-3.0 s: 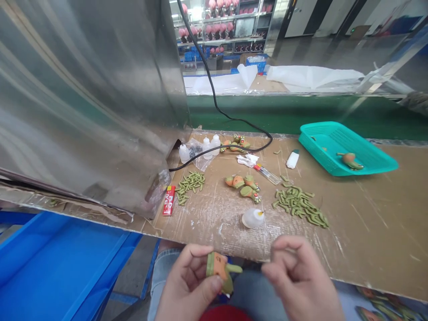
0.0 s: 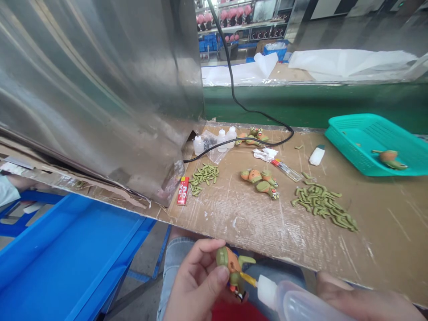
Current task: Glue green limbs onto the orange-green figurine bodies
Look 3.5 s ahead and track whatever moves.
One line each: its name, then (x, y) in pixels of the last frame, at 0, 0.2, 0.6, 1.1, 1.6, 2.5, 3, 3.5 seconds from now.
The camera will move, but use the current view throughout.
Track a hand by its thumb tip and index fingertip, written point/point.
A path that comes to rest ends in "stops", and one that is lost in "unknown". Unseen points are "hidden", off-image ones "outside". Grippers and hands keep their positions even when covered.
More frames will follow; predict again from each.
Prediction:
clear glue bottle with yellow nozzle: hidden (309, 269) (270, 203) stops
orange-green figurine: (230, 267) (227, 261) (202, 249) (189, 251) (197, 249) (221, 277) (223, 283) (272, 265)
long green limb: (247, 260) (241, 251) (214, 237) (200, 239) (208, 238) hidden hidden hidden
left hand: (229, 265)/(223, 244) (224, 255)/(219, 239) (200, 240)/(196, 231) (187, 245)/(184, 234) (194, 242)/(192, 231) (224, 281)/(217, 255) (229, 289)/(221, 262) (265, 243)/(256, 236)

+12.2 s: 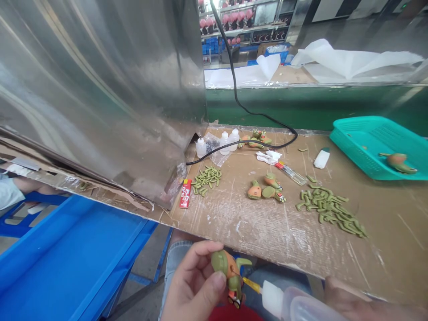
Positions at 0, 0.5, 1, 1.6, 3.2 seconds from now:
orange-green figurine: (228, 272) (230, 274) (203, 251) (189, 250) (232, 287)
long green limb: (244, 262) (247, 266) (216, 240) (200, 238) hidden
left hand: (224, 270)/(220, 247) (224, 269)/(223, 246) (200, 244)/(198, 230) (185, 243)/(184, 232) (238, 291)/(230, 264)

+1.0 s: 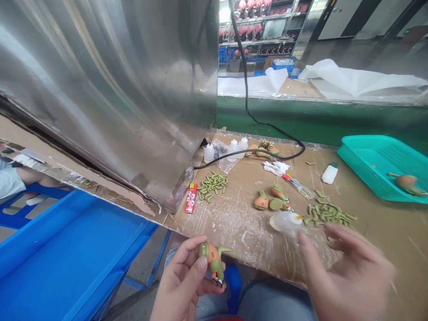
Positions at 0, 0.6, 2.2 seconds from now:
orange-green figurine: (213, 259) (197, 258) (244, 301)
long green limb: (225, 250) (209, 246) hidden
left hand: (210, 252)/(207, 238) (194, 250)/(192, 238) (251, 306)/(241, 276)

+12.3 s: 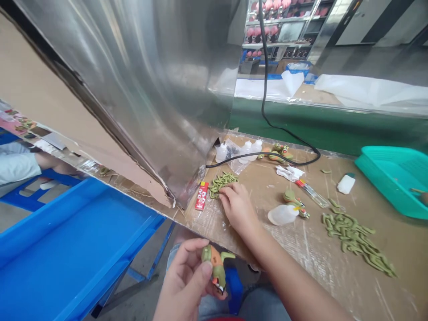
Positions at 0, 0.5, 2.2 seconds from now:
orange-green figurine: (213, 265) (223, 266) (265, 303)
small green limb: hidden (236, 256) (275, 296)
left hand: (213, 257)/(208, 243) (221, 265)/(217, 246) (273, 310)/(261, 286)
right hand: (221, 194)/(220, 194) (244, 252)/(236, 251) (277, 307)/(274, 304)

